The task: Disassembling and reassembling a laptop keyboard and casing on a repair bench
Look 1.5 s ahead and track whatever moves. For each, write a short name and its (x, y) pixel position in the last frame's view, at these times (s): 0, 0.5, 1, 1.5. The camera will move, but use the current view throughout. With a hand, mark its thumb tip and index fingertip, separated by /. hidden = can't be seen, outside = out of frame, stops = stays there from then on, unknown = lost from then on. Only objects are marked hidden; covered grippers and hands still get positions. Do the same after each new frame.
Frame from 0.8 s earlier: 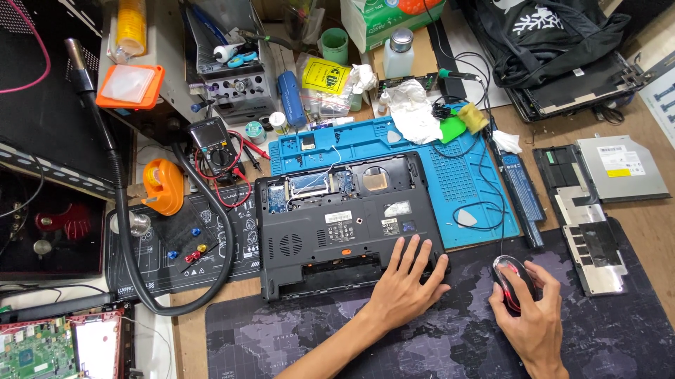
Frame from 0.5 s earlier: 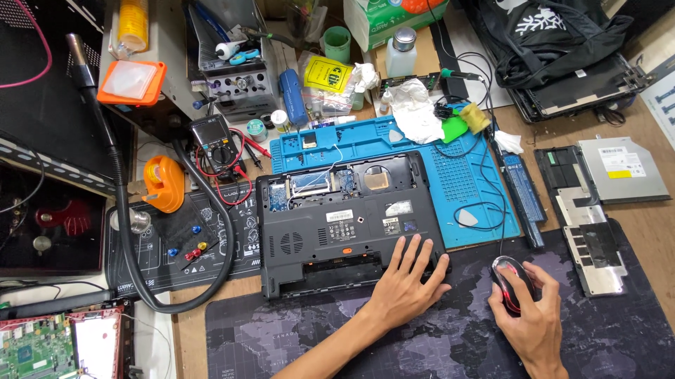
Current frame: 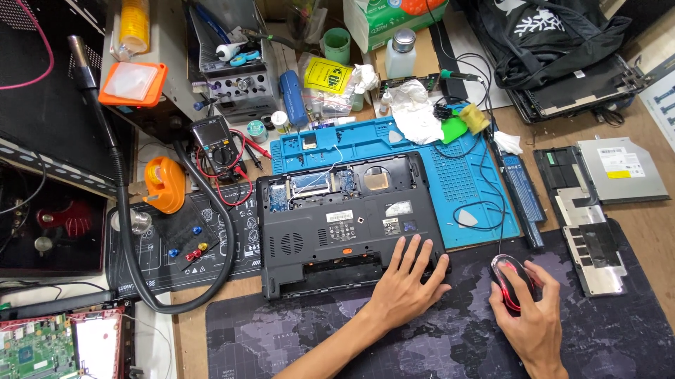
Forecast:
left hand: (451, 285)/(446, 258) (451, 286)/(446, 258) (463, 284)/(454, 243) (407, 246)/(400, 211)
right hand: (497, 288)/(502, 268) (495, 289)/(501, 265) (499, 287)/(509, 263) (461, 273)/(467, 251)

